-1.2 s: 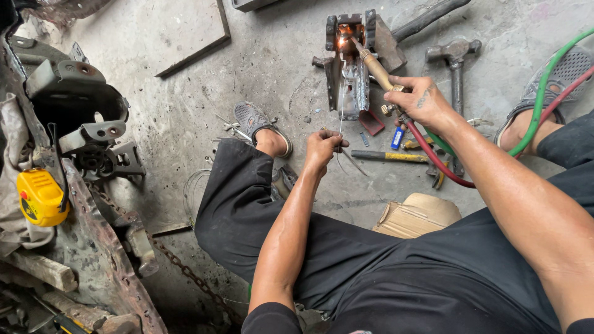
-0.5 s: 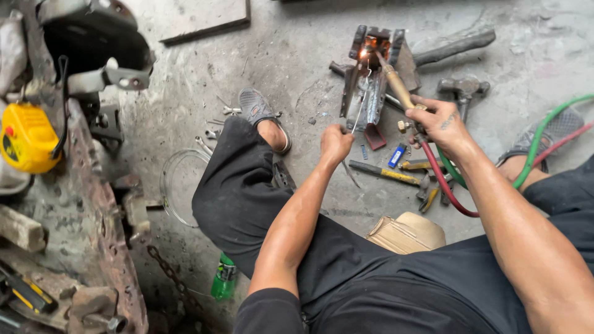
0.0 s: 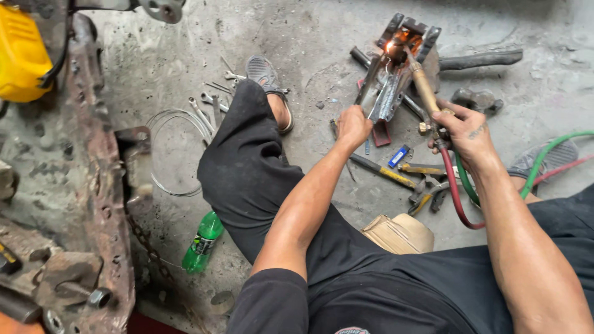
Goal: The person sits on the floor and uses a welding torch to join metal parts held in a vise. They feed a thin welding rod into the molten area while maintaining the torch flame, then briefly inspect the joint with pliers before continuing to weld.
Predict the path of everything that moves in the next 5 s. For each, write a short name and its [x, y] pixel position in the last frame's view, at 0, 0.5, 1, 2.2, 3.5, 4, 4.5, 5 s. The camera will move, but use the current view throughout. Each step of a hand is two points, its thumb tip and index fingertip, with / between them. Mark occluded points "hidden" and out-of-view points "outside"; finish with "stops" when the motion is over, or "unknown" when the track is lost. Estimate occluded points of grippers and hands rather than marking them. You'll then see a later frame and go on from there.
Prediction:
right hand: [435, 115]/[435, 101] [434, 117]/[436, 104] [430, 119]/[433, 105] [427, 121]/[432, 104] [426, 122]/[431, 103] stops

